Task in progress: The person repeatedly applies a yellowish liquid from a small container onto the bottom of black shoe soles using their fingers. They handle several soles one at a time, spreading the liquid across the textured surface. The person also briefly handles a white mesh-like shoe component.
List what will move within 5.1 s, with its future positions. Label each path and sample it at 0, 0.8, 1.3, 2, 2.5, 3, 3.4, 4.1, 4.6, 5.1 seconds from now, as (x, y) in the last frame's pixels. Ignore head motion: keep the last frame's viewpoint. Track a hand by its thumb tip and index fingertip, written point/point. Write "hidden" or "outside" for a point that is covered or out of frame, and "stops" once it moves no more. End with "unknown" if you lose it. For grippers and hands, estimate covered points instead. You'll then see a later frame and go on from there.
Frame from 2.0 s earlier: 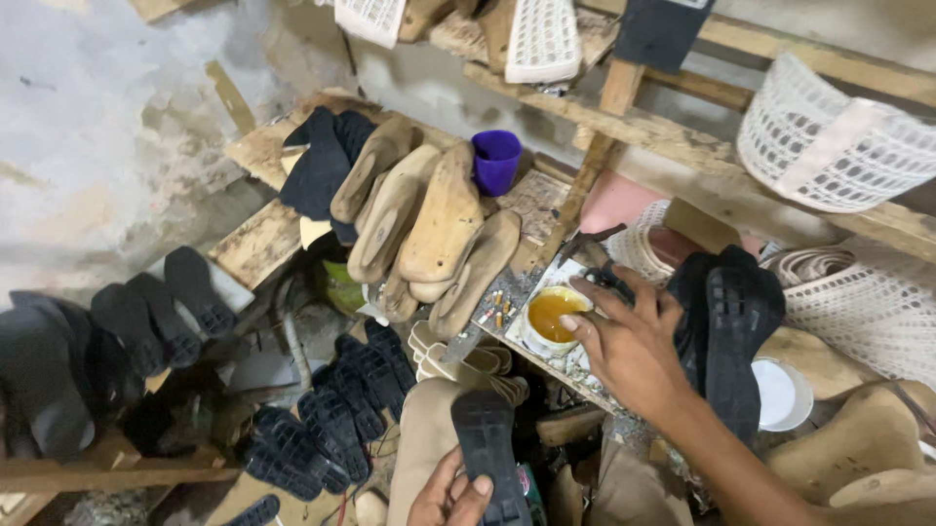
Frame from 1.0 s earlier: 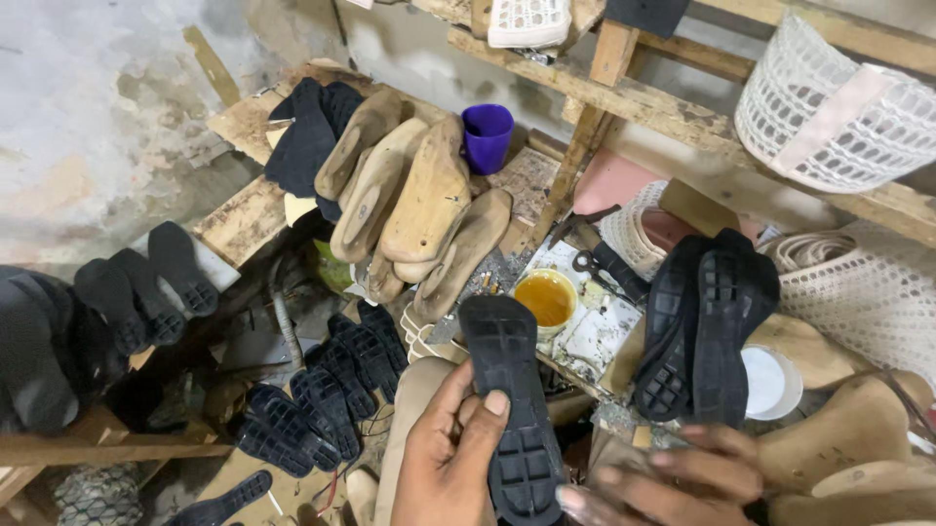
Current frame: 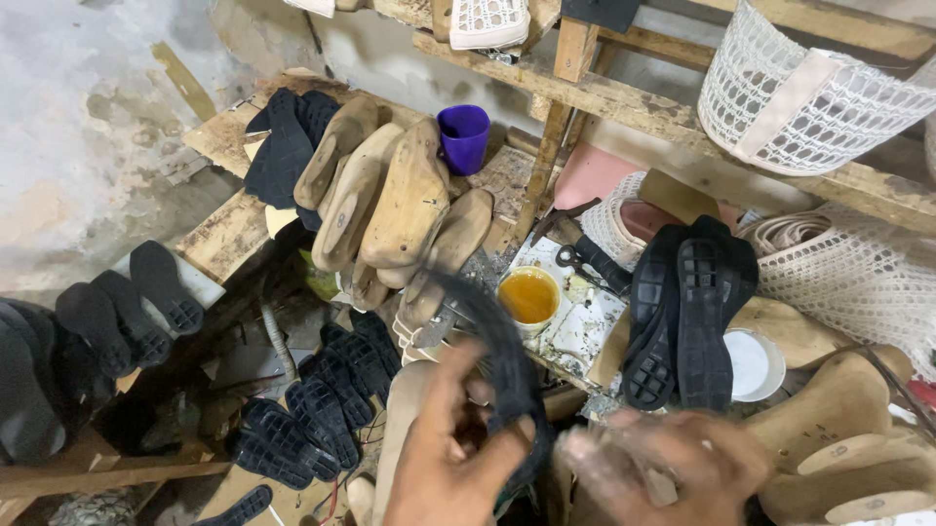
black shoe sole: (500, 365) (482, 420) (513, 428) (552, 438) (494, 419) (511, 410) (517, 407) (486, 416) (512, 405) (514, 418)
left hand: (525, 423)/(473, 333) (495, 443)/(479, 380) (508, 475)/(505, 400) (544, 491)/(533, 400) (507, 449)/(488, 385) (518, 477)/(503, 388) (530, 481)/(519, 384) (502, 451)/(479, 376) (530, 462)/(509, 363) (532, 452)/(498, 354)
right hand: (587, 432)/(578, 426) (539, 351)/(543, 286) (585, 386)/(554, 360) (609, 408)/(563, 386) (549, 346)/(546, 296) (570, 384)/(536, 353) (584, 413)/(550, 417) (549, 324)/(543, 314) (589, 375)/(556, 377) (603, 432)/(574, 418)

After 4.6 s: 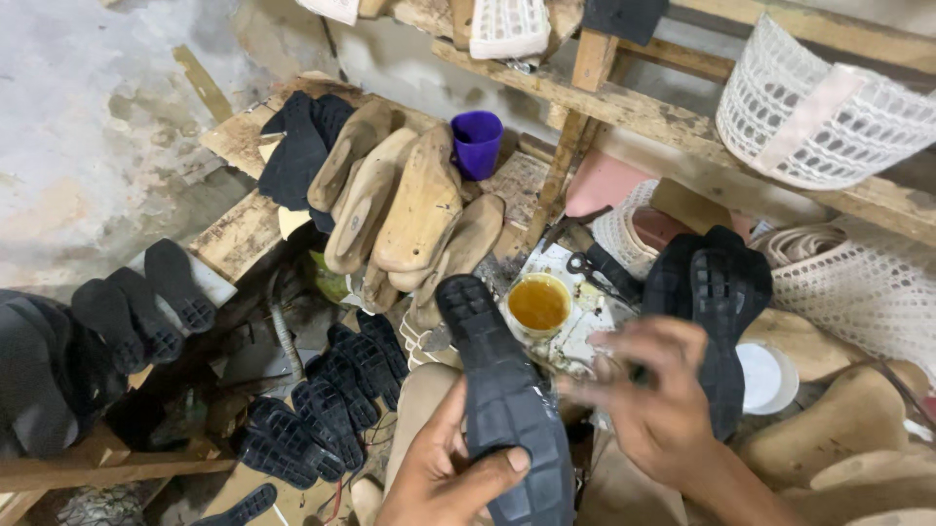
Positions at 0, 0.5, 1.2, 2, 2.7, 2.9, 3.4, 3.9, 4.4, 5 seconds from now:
black shoe sole: (507, 402) (512, 415) (477, 383) (494, 346) (547, 437) (524, 420) (457, 420) (518, 431) (504, 423) (487, 424)
left hand: (523, 457)/(506, 361) (525, 448)/(496, 351) (507, 400)/(454, 332) (511, 404)/(469, 317) (544, 415)/(538, 377) (512, 435)/(501, 380) (467, 438)/(456, 377) (509, 471)/(511, 380) (501, 446)/(486, 354) (492, 431)/(480, 383)
right hand: (584, 374)/(550, 376) (597, 432)/(567, 416) (576, 472)/(557, 469) (576, 461)/(598, 437) (577, 430)/(619, 316) (573, 385)/(604, 288) (561, 338)/(556, 320) (587, 358)/(548, 351) (579, 454)/(545, 451) (547, 348)/(547, 299)

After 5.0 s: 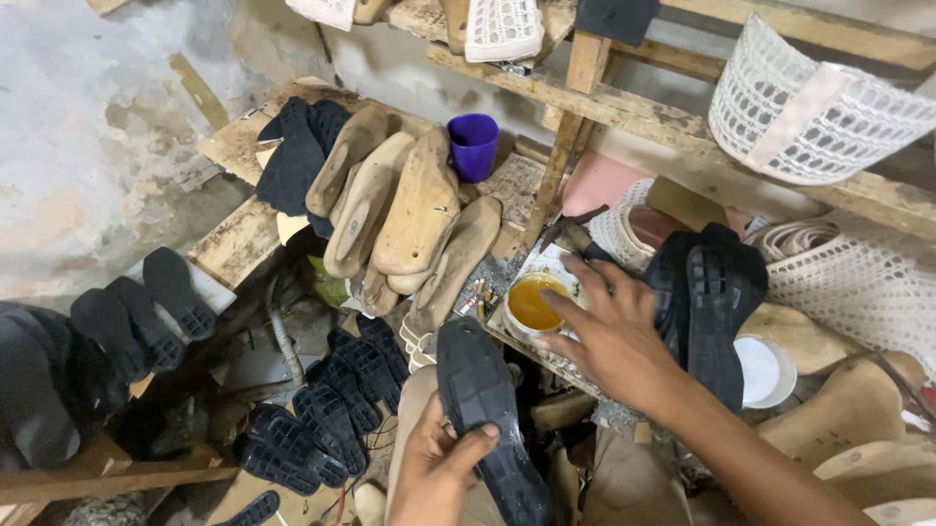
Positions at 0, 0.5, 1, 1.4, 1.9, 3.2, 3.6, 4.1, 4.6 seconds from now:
black shoe sole: (488, 421) (509, 417) (532, 423) (507, 420) (490, 422) (221, 240) stops
black shoe sole: (712, 330) (712, 330) (712, 330) (712, 330) (712, 330) (712, 330) (721, 306) (583, 391) (402, 403)
left hand: (493, 428)/(481, 382) (510, 447)/(494, 369) (531, 456)/(510, 363) (442, 381)/(505, 365) (413, 387)/(489, 355) (165, 257)/(173, 252) (325, 359)/(317, 348) (528, 388)/(572, 400) (431, 425)/(418, 387)
right hand: (547, 345)/(545, 296) (565, 398)/(524, 365) (610, 389)/(530, 402) (595, 387)/(529, 355) (551, 463)/(470, 448) (673, 388)/(684, 325) (680, 343)/(756, 285) (636, 435)/(656, 325) (530, 329)/(531, 275)

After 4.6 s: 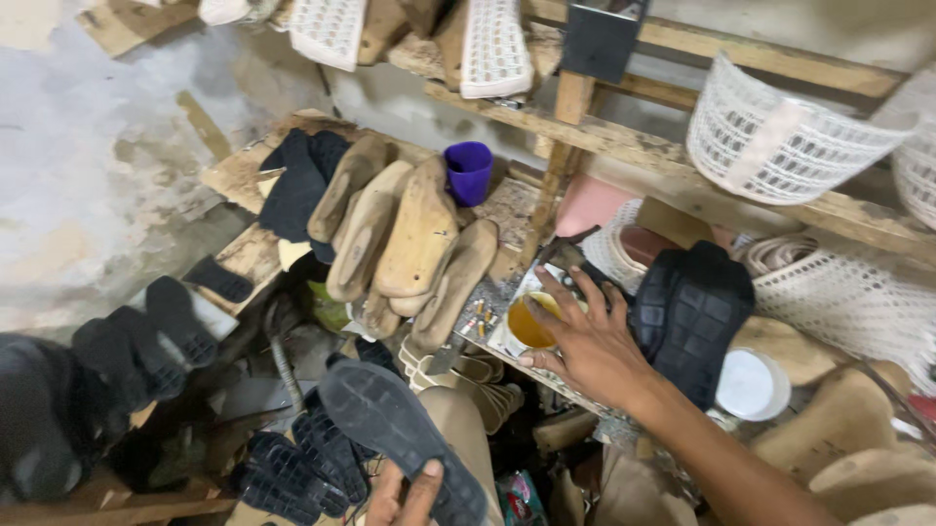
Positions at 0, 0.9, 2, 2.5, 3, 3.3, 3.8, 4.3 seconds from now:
black shoe sole: (402, 438) (538, 406) (487, 400) (449, 382) (552, 452) (540, 466) (481, 441) (508, 448)
left hand: (433, 459)/(418, 421) (533, 427)/(537, 384) (520, 416)/(458, 369) (517, 415)/(436, 370) (576, 461)/(556, 399) (549, 443)/(532, 390) (496, 456)/(475, 400) (502, 485)/(502, 411)
right hand: (529, 358)/(528, 305) (610, 439)/(581, 404) (592, 461)/(598, 463) (568, 481)/(579, 465) (627, 432)/(580, 426) (617, 408)/(599, 367) (539, 367)/(541, 313) (574, 400)/(546, 371)

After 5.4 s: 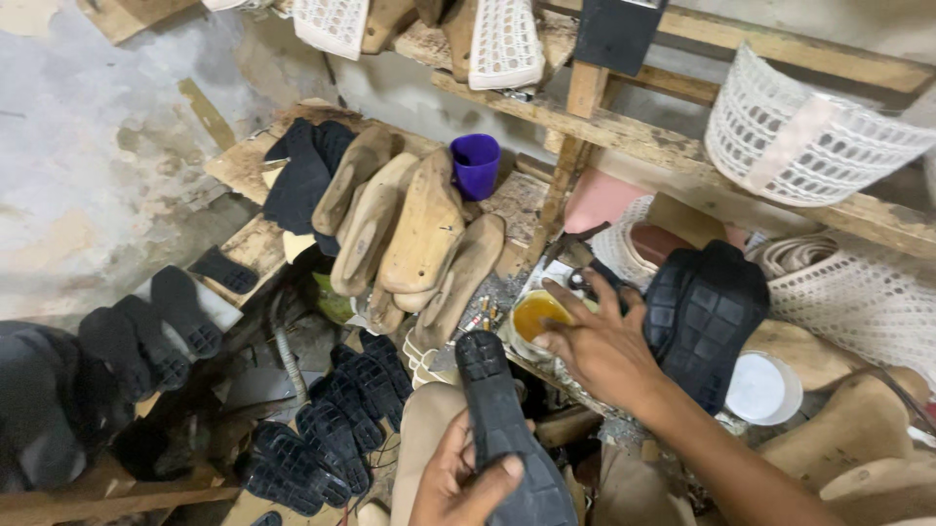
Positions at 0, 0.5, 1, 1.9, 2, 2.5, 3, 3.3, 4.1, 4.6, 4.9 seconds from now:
black shoe sole: (506, 434) (528, 421) (519, 425) (453, 398) (447, 393) (420, 386) (430, 365) (497, 449) (547, 403) (510, 429) (518, 436)
left hand: (518, 466)/(502, 399) (541, 491)/(528, 400) (525, 461)/(506, 385) (489, 427)/(439, 363) (495, 424)/(434, 364) (472, 410)/(397, 374) (412, 405)/(345, 356) (493, 418)/(486, 380) (560, 448)/(557, 382) (515, 453)/(500, 376) (520, 465)/(502, 373)
right hand: (546, 340)/(543, 320) (572, 405)/(548, 396) (585, 441)/(555, 431) (581, 479)/(563, 461) (582, 475)/(558, 452) (555, 466)/(531, 437) (538, 347)/(538, 322) (583, 378)/(562, 358) (589, 434)/(601, 332) (609, 442)/(562, 437) (617, 386)/(571, 371)

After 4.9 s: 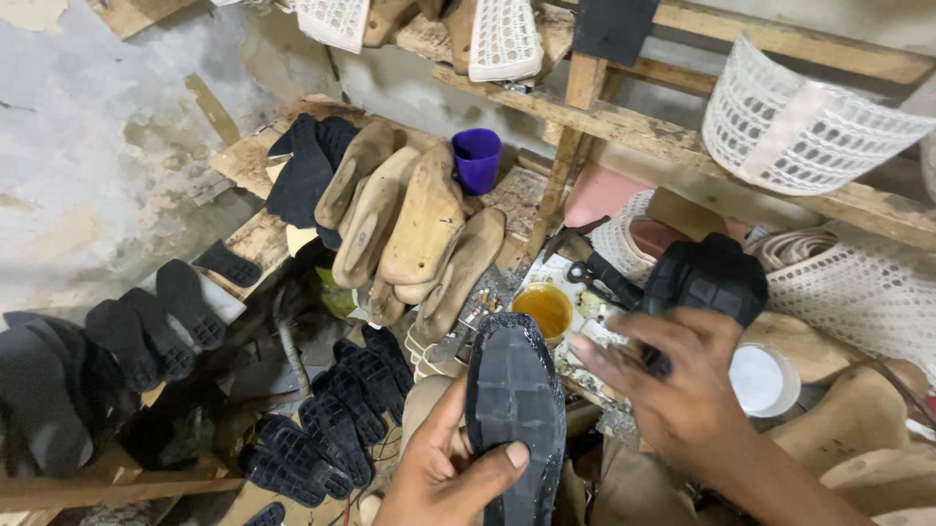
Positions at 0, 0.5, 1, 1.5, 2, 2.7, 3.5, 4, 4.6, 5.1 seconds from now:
black shoe sole: (516, 421) (493, 423) (519, 427) (510, 421) (474, 420) (375, 412) (212, 275) stops
black shoe sole: (717, 297) (717, 297) (717, 297) (717, 297) (717, 297) (717, 297) (717, 297) (705, 310) (602, 384) (437, 430)
left hand: (518, 448)/(501, 360) (495, 431)/(458, 370) (515, 469)/(492, 367) (492, 405)/(494, 359) (410, 404)/(475, 384) (316, 409)/(367, 379) (166, 320)/(189, 317) (260, 387)/(268, 373) (605, 442)/(591, 407) (461, 445)/(450, 415)
right hand: (613, 372)/(568, 357) (536, 354)/(538, 302) (589, 423)/(513, 413) (594, 411)/(520, 381) (495, 520)/(444, 518) (543, 453)/(514, 419) (642, 449)/(643, 387) (636, 379)/(688, 311) (673, 459)/(728, 363) (527, 342)/(522, 309)

